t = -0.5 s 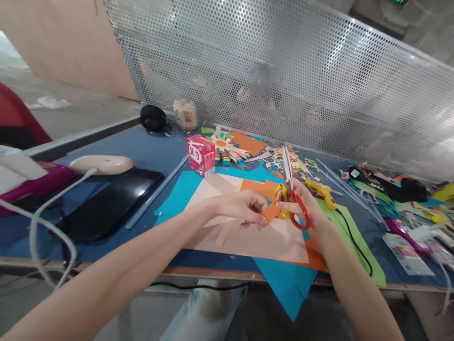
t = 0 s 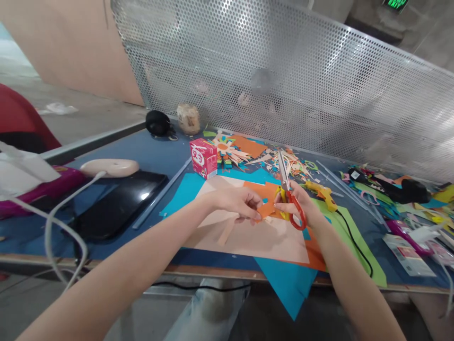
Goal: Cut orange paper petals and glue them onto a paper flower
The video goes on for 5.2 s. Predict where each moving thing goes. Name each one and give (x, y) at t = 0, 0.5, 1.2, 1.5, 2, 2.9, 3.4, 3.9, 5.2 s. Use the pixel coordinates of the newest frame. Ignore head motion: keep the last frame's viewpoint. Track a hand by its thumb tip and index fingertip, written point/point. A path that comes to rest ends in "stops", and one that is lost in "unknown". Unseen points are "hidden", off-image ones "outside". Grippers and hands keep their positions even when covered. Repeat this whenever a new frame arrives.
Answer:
red and yellow scissors: (287, 189) (288, 185) (295, 183) (293, 183) (295, 182) (295, 185) (297, 186) (284, 191) (281, 199)
small orange paper piece: (267, 208) (266, 205) (265, 192) (271, 194) (273, 193) (270, 182) (270, 183) (253, 158) (260, 159)
left hand: (264, 222)/(255, 218) (267, 217)/(255, 214) (262, 189)/(258, 194) (265, 201)/(262, 204) (267, 204)/(264, 207) (276, 195)/(266, 194) (274, 192)/(266, 191) (261, 167)/(252, 168) (262, 171)/(257, 169)
right hand: (273, 208)/(284, 192) (272, 200)/(286, 189) (276, 194)/(293, 185) (277, 193)/(293, 185) (277, 193)/(293, 184) (274, 198)/(288, 188) (275, 198)/(290, 189) (268, 203)/(288, 190) (266, 211)/(281, 188)

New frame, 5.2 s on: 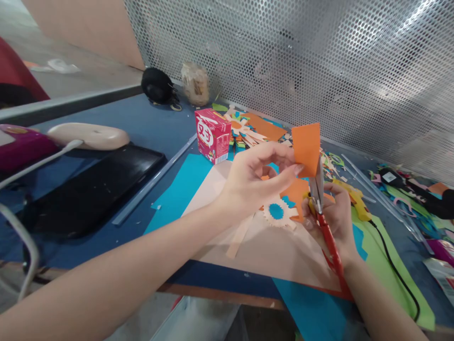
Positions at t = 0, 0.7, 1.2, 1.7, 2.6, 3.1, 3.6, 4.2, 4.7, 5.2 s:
left hand: (306, 168)/(300, 164) (308, 174)/(300, 169) (302, 170)/(295, 165) (301, 168)/(293, 164) (303, 169)/(291, 167) (303, 170)/(294, 167) (301, 168)/(294, 168) (302, 169)/(291, 168) stops
right hand: (295, 221)/(319, 192) (297, 217)/(324, 193) (299, 218)/(324, 194) (297, 220)/(318, 192) (295, 220)/(317, 191) (297, 220)/(316, 192) (298, 217)/(316, 192) (296, 216)/(316, 192) (295, 212)/(310, 192) (296, 210)/(309, 192)

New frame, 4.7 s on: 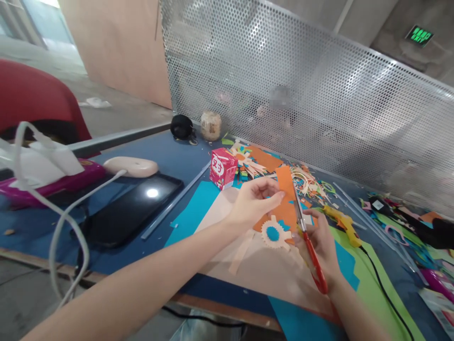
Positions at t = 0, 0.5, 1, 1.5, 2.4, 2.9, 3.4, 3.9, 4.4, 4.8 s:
small orange paper piece: (285, 182) (285, 182) (282, 183) (286, 188) (287, 190) (287, 192) (289, 195) (289, 195) (293, 201) (292, 200)
left hand: (288, 194)/(279, 194) (292, 193)/(279, 195) (280, 184)/(276, 194) (282, 189)/(279, 196) (285, 193)/(283, 200) (285, 193)/(282, 204) (289, 196)/(284, 206) (288, 196)/(283, 207) (291, 201)/(282, 212) (292, 200)/(282, 212)

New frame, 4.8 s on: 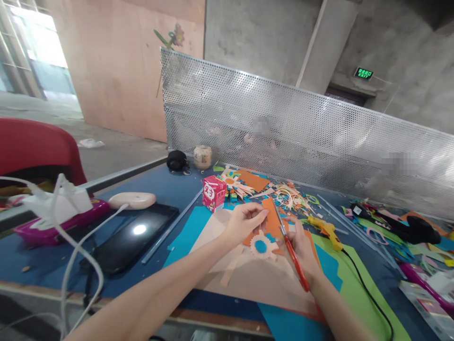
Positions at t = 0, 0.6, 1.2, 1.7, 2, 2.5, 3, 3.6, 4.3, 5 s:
red and yellow scissors: (284, 232) (283, 232) (284, 229) (303, 221) (312, 219) (308, 203) (296, 198) (294, 202) (286, 224) (288, 227)
small orange paper piece: (270, 211) (269, 212) (269, 212) (251, 198) (257, 203) (263, 210) (264, 213) (255, 202) (258, 194) (257, 194)
left hand: (269, 211)/(263, 223) (268, 213)/(261, 224) (269, 212)/(261, 223) (252, 196)/(249, 204) (255, 203)/(255, 206) (261, 212)/(261, 216) (263, 213)/(262, 218) (255, 199)/(253, 207) (260, 201)/(256, 200) (260, 203)/(255, 201)
right hand: (273, 238)/(281, 222) (272, 237)/(281, 222) (276, 232)/(282, 220) (293, 217)/(303, 211) (304, 211)/(308, 212) (301, 189)/(299, 202) (290, 193)/(287, 196) (284, 209)/(302, 203) (275, 233)/(284, 218) (276, 236)/(281, 220)

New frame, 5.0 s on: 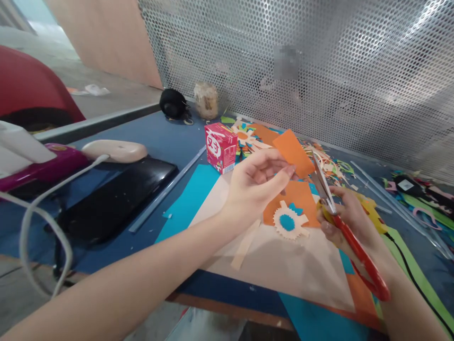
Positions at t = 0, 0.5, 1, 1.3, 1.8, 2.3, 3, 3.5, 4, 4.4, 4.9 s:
left hand: (300, 170)/(289, 165) (302, 175)/(291, 167) (303, 175)/(291, 169) (311, 173)/(295, 160) (314, 180)/(290, 157) (313, 182)/(293, 153) (311, 181)/(290, 153) (314, 183)/(295, 158) (316, 181)/(298, 157) (315, 180)/(296, 161) (307, 170)/(293, 170)
right hand: (313, 219)/(319, 196) (313, 219)/(318, 195) (312, 223)/(323, 192) (311, 223)/(323, 191) (309, 226)/(321, 191) (313, 227)/(321, 196) stops

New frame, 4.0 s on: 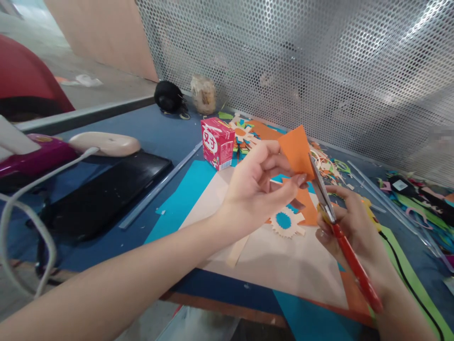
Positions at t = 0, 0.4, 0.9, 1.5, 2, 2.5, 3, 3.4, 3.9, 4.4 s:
red and yellow scissors: (330, 213) (330, 213) (328, 212) (327, 210) (326, 209) (323, 207) stops
small orange paper piece: (297, 152) (296, 153) (295, 151) (296, 153) (295, 153) (296, 155) (296, 159) (297, 161) stops
left hand: (315, 179)/(297, 154) (313, 178)/(294, 157) (306, 167)/(292, 167) (310, 166)/(292, 168) (305, 164)/(290, 170) (299, 166)/(291, 171) (298, 168)/(291, 175) (300, 168)/(295, 176) (301, 170)/(298, 177) (301, 172)/(296, 179)

